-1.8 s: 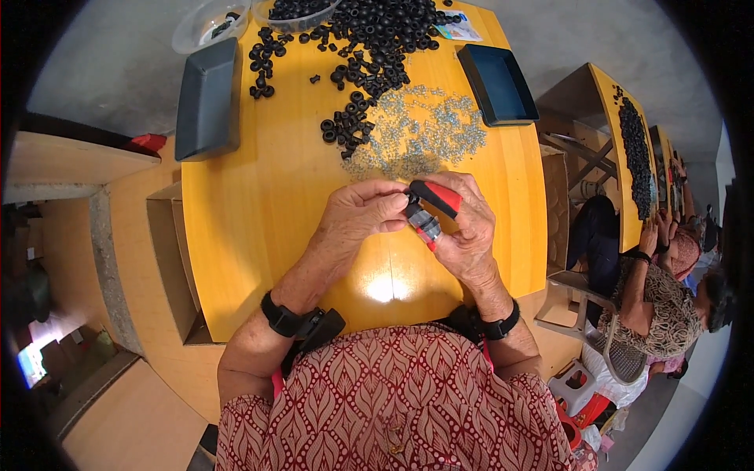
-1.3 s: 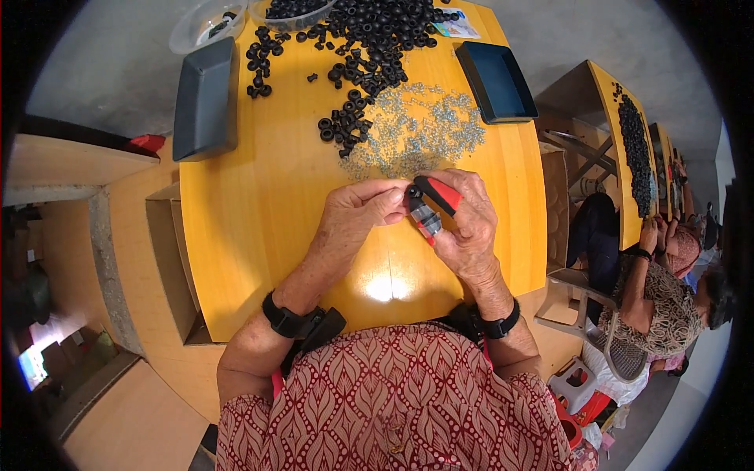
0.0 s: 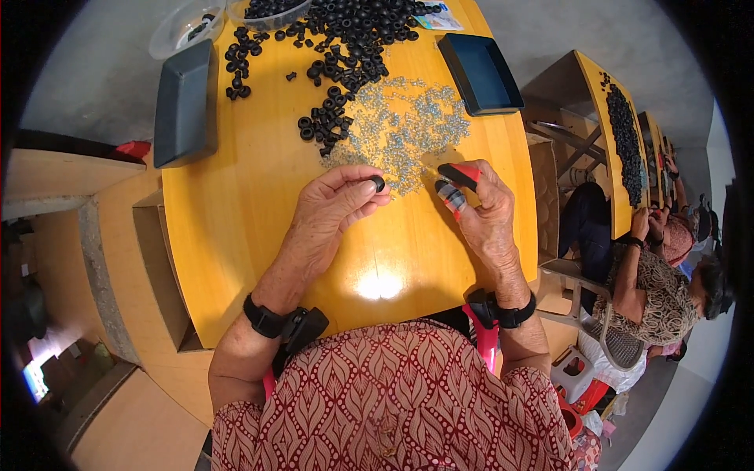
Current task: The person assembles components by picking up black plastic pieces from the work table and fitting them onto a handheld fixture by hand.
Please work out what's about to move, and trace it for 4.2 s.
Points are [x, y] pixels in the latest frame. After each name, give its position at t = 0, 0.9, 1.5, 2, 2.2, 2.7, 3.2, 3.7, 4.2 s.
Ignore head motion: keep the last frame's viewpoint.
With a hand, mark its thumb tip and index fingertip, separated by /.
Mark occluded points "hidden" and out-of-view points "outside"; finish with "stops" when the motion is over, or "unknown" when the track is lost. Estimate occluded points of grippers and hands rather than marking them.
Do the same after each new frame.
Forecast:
black plastic ring cap: [376, 184] [376, 183] [379, 184] [376, 180] [376, 180] [379, 181] [387, 186] stops
left hand: [366, 183]/[375, 174] [366, 183]/[374, 171] [370, 183]/[380, 171] [371, 184]/[375, 172] [372, 186]/[374, 172] [375, 187]/[378, 176] [375, 190]/[382, 177] [385, 199]/[393, 180] [378, 190]/[392, 177]
right hand: [444, 191]/[445, 174] [466, 203]/[469, 181] [450, 194]/[457, 178] [402, 208]/[401, 185] [398, 211]/[399, 190] [396, 210]/[401, 188] [407, 209]/[411, 184] [409, 206]/[410, 185] [405, 214]/[408, 190]

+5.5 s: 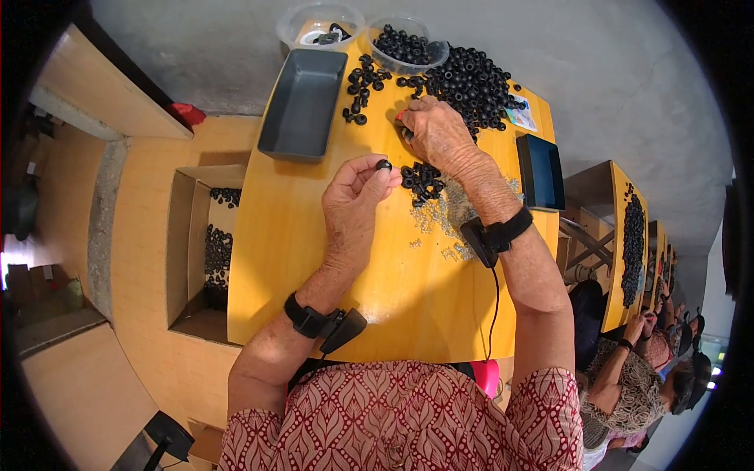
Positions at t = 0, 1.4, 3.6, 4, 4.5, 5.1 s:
black plastic ring cap: [384, 166] [426, 203] [448, 239] stops
small black plastic plug: hidden [438, 216] [461, 241] stops
left hand: [383, 169]/[382, 160] [424, 212]/[425, 196] [446, 247]/[452, 235] stops
right hand: [406, 132]/[403, 117] [441, 231]/[448, 211] [472, 254]/[471, 235] [469, 259]/[467, 237] [455, 257]/[458, 240] [464, 256]/[471, 237]

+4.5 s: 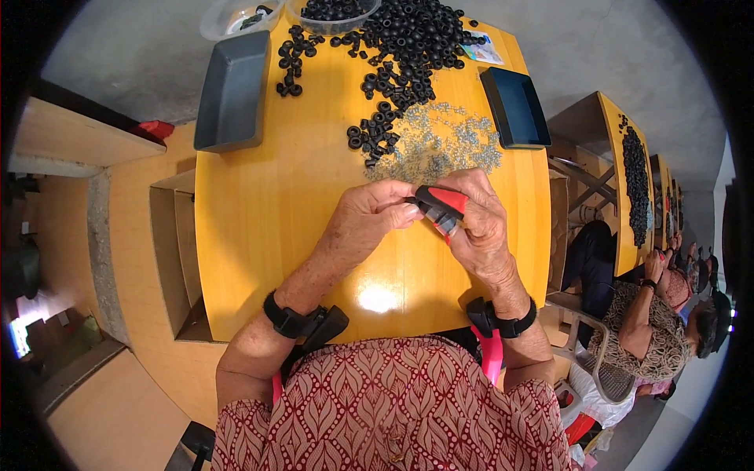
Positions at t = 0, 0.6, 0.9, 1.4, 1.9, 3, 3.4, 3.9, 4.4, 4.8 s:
left hand: [414, 208]/[422, 197] [415, 205]/[424, 195] [414, 205]/[423, 196] [416, 210]/[422, 199] [415, 207]/[418, 193] [410, 201]/[416, 190] [409, 197]/[416, 191] [407, 194]/[415, 188] [408, 196]/[416, 193] [410, 199]/[417, 197]
right hand: [431, 214]/[429, 194] [441, 211]/[443, 189] [439, 213]/[437, 190] [434, 212]/[429, 191] [441, 211]/[440, 189] [420, 218]/[423, 186] [420, 216]/[422, 185] [411, 219]/[427, 173] [420, 215]/[430, 183] [425, 221]/[436, 191]

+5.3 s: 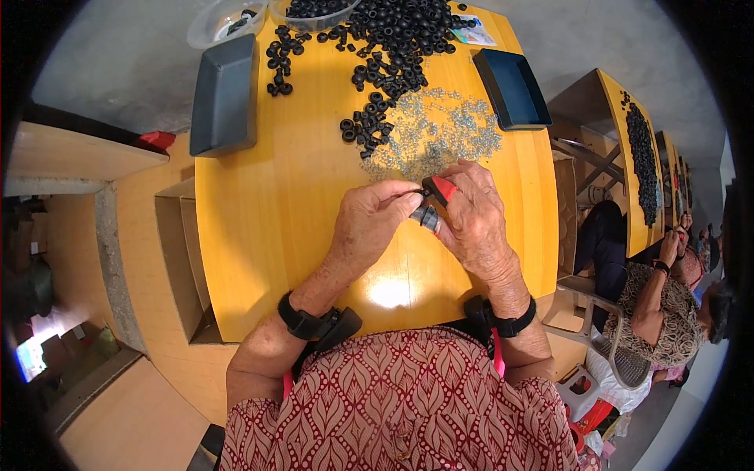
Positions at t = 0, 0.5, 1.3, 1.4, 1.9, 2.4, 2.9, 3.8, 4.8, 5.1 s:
right hand: [426, 214]/[437, 185] [425, 214]/[440, 189] [424, 210]/[439, 193] [425, 211]/[438, 195] [435, 212]/[438, 186] [441, 205]/[442, 183] [435, 205]/[437, 180] [444, 208]/[445, 186] stops

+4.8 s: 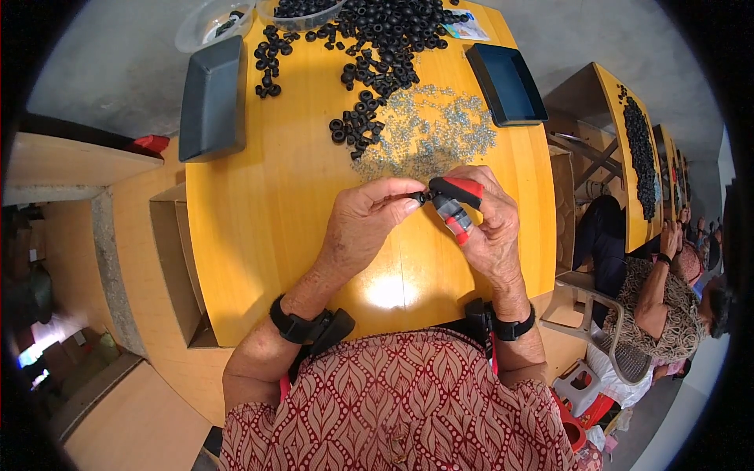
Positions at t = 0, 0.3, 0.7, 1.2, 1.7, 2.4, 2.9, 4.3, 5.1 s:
black plastic ring cap: [419, 197] [422, 198] [420, 198] [417, 197] [419, 197] [420, 198] [423, 195] [426, 200] [401, 207]
left hand: [412, 205]/[420, 190] [411, 205]/[419, 191] [409, 204]/[417, 192] [408, 204]/[416, 190] [408, 205]/[417, 192] [410, 203]/[417, 194] [414, 201]/[418, 193] [414, 204]/[419, 200] [394, 169]/[412, 165]
right hand: [439, 210]/[440, 188] [437, 211]/[436, 189] [431, 214]/[433, 194] [429, 213]/[431, 190] [424, 217]/[432, 193] [423, 216]/[431, 191] [426, 214]/[432, 189] [422, 214]/[434, 189] [403, 220]/[409, 198]

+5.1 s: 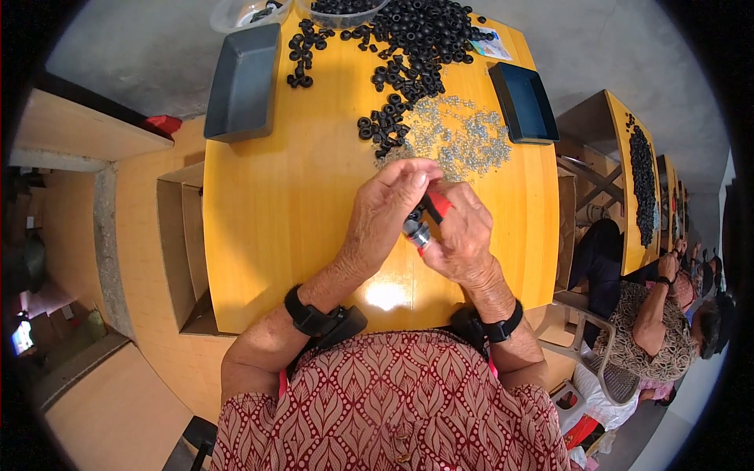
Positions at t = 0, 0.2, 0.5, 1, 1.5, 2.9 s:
black plastic ring cap: [418, 210] [421, 205] [424, 198] [431, 186] [431, 184] hidden
left hand: [418, 172]/[433, 170] [420, 175]/[441, 178] [423, 183]/[438, 185] [418, 176]/[424, 176] [423, 189]/[430, 190] [425, 179]/[442, 173]
right hand: [418, 223]/[427, 201] [406, 230]/[410, 208] [405, 231]/[401, 207] [431, 205]/[440, 172] [433, 202]/[445, 165] [397, 243]/[403, 225]

